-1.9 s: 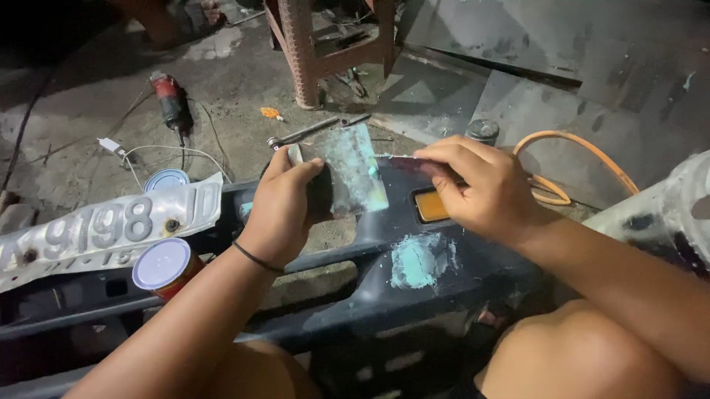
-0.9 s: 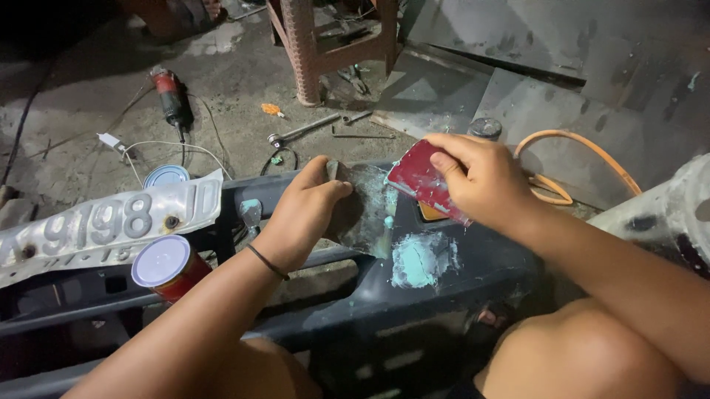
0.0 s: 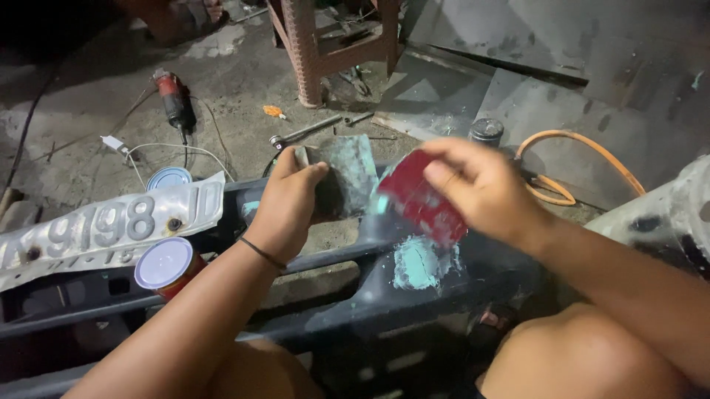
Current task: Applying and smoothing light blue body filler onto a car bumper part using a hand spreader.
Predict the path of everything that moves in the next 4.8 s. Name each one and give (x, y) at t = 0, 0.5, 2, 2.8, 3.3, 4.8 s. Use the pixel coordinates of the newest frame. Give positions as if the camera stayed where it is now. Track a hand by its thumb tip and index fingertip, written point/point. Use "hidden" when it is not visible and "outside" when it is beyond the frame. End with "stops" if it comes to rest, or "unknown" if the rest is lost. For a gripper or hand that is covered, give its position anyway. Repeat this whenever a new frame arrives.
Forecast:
metal putty scraper: (343, 175) (348, 166) (365, 202) (340, 188) (339, 186) (365, 192)
red plastic spreader: (423, 198) (393, 171) (433, 177) (416, 241) hidden (441, 255)
left hand: (322, 162)/(320, 154) (322, 161)/(320, 153) (345, 186)/(347, 174) (333, 173)/(325, 166) (333, 175)/(325, 165) (357, 179)/(349, 160)
right hand: (436, 168)/(420, 149) (410, 192)/(401, 190) (446, 154)/(438, 131) (408, 220)/(392, 201) (447, 250)/(428, 241) (451, 275)/(431, 263)

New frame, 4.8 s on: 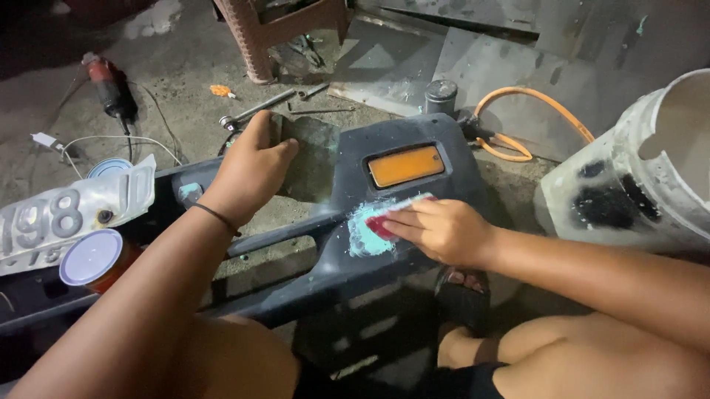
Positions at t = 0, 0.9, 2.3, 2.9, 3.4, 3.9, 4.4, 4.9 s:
red plastic spreader: (394, 216) (387, 214) (394, 247) (404, 245) (387, 214) (397, 249) (397, 235) (382, 218)
left hand: (295, 145)/(288, 126) (296, 142)/(289, 120) (300, 145)/(294, 121) (302, 143)/(293, 119) stops
right hand: (405, 235)/(385, 226) (394, 231)/(378, 225) (410, 253)/(390, 251) (419, 267)/(392, 258) (398, 229)/(377, 221) (415, 250)/(401, 252) (407, 252)/(387, 248) (400, 222)/(382, 218)

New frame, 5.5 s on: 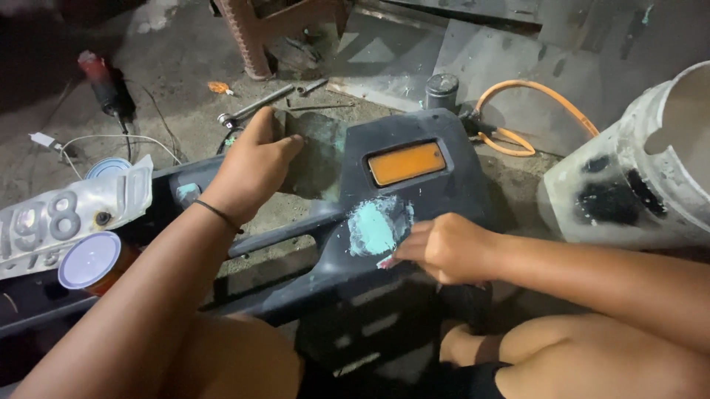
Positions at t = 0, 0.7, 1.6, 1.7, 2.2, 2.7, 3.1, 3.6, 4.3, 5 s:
metal putty scraper: (312, 155) (312, 152) (313, 153) (313, 153) (311, 154) (312, 155) (313, 155) (297, 133) (275, 114) (267, 88)
red plastic spreader: (394, 256) (400, 248) (387, 259) (387, 256) (387, 240) (385, 208) (398, 261) (412, 137) (330, 99) hidden
left hand: (299, 142)/(293, 123) (297, 138)/(292, 127) (300, 139)/(293, 124) (299, 140)/(295, 126) (295, 139)/(288, 119) (299, 140)/(293, 122) (300, 141)/(295, 124) (272, 124)/(268, 108) (248, 120)/(257, 113) (233, 101)/(236, 111)
right hand: (414, 258)/(396, 257) (413, 267)/(396, 264) (404, 268)/(391, 264) (400, 259)/(386, 253) (397, 272)/(383, 261) (394, 224)/(377, 215) (420, 269)/(399, 263) (426, 131)/(432, 113) (342, 107)/(319, 81) (367, 139)/(377, 156)

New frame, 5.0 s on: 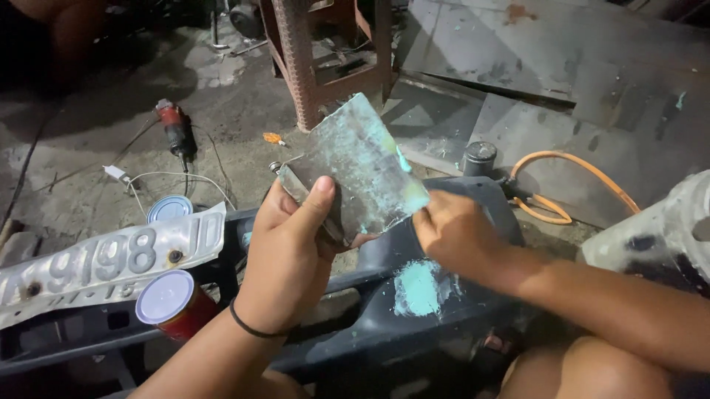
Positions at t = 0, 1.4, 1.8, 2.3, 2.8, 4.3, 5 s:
metal putty scraper: (357, 171) (363, 221) (367, 204) (356, 186) (371, 222) (338, 182) (344, 189)
red plastic spreader: hidden (428, 238) (446, 195) (433, 200) (433, 208) (424, 299) (434, 298)
left hand: (330, 181)/(327, 187) (348, 205)/(347, 192) (344, 197)/(342, 183) (331, 184)/(325, 164) (355, 206)/(354, 188) (318, 170)/(315, 154) (326, 176)/(325, 159)
right hand: (422, 208)/(430, 224) (432, 220)/(416, 188) (457, 204)/(466, 188) (448, 207)/(445, 195) (442, 192)/(429, 169) (442, 311)/(421, 298) (452, 312)/(430, 296)

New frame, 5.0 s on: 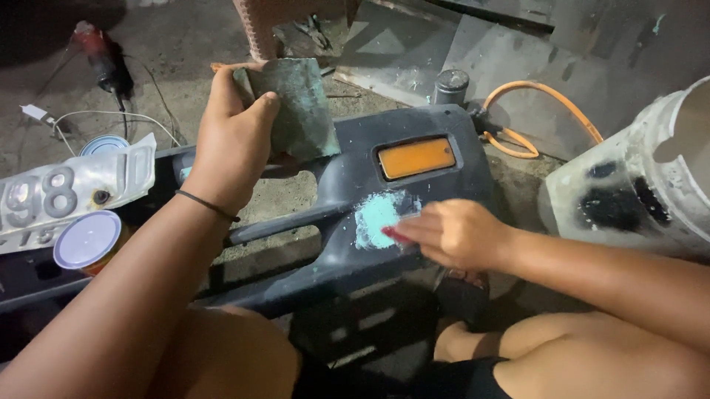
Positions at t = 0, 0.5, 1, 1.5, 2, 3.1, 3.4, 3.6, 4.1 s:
metal putty scraper: (293, 111) (293, 112) (309, 134) (309, 135) (311, 132) (315, 132) (312, 127) (320, 135) (305, 135)
red plastic spreader: (399, 232) (401, 260) (405, 221) (390, 206) (400, 259) (382, 207) (391, 243) (400, 273) (417, 173)
left hand: (268, 94)/(266, 73) (266, 94)/(263, 76) (295, 117)/(294, 92) (297, 117)/(299, 91) (293, 113)/(295, 93) (299, 113)/(302, 92) (291, 107)/(295, 89) (303, 117)/(305, 99) (296, 121)/(291, 97)
right hand: (417, 245)/(395, 229) (418, 273)/(401, 261) (408, 246)/(393, 232) (406, 216)/(391, 203) (414, 267)/(396, 259) (395, 218)/(382, 207) (405, 253)/(392, 246) (416, 284)/(403, 276) (417, 172)/(409, 140)

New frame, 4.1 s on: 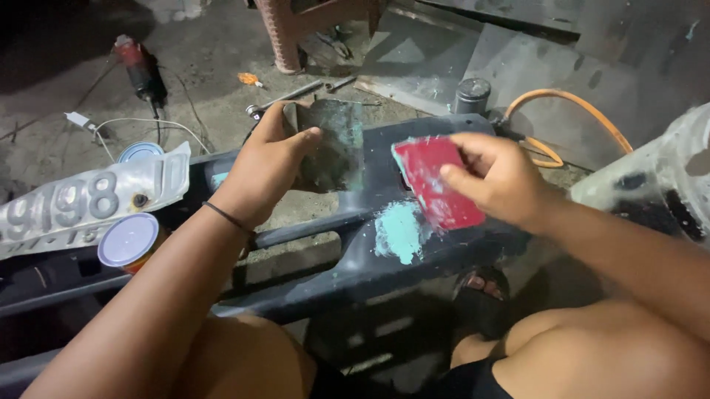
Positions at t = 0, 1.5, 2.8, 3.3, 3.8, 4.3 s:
metal putty scraper: (328, 145) (325, 140) (325, 125) stops
red plastic spreader: (437, 183) (423, 102) (414, 224) (400, 208) (407, 234) (415, 234)
left hand: (321, 132)/(316, 109) (307, 132)/(305, 114) (316, 112)/(307, 86) stops
right hand: (437, 182)/(430, 151) (439, 93)/(431, 62) (416, 243)/(404, 239) (412, 219)/(397, 212) (428, 242)/(404, 234) (422, 252)/(408, 247)

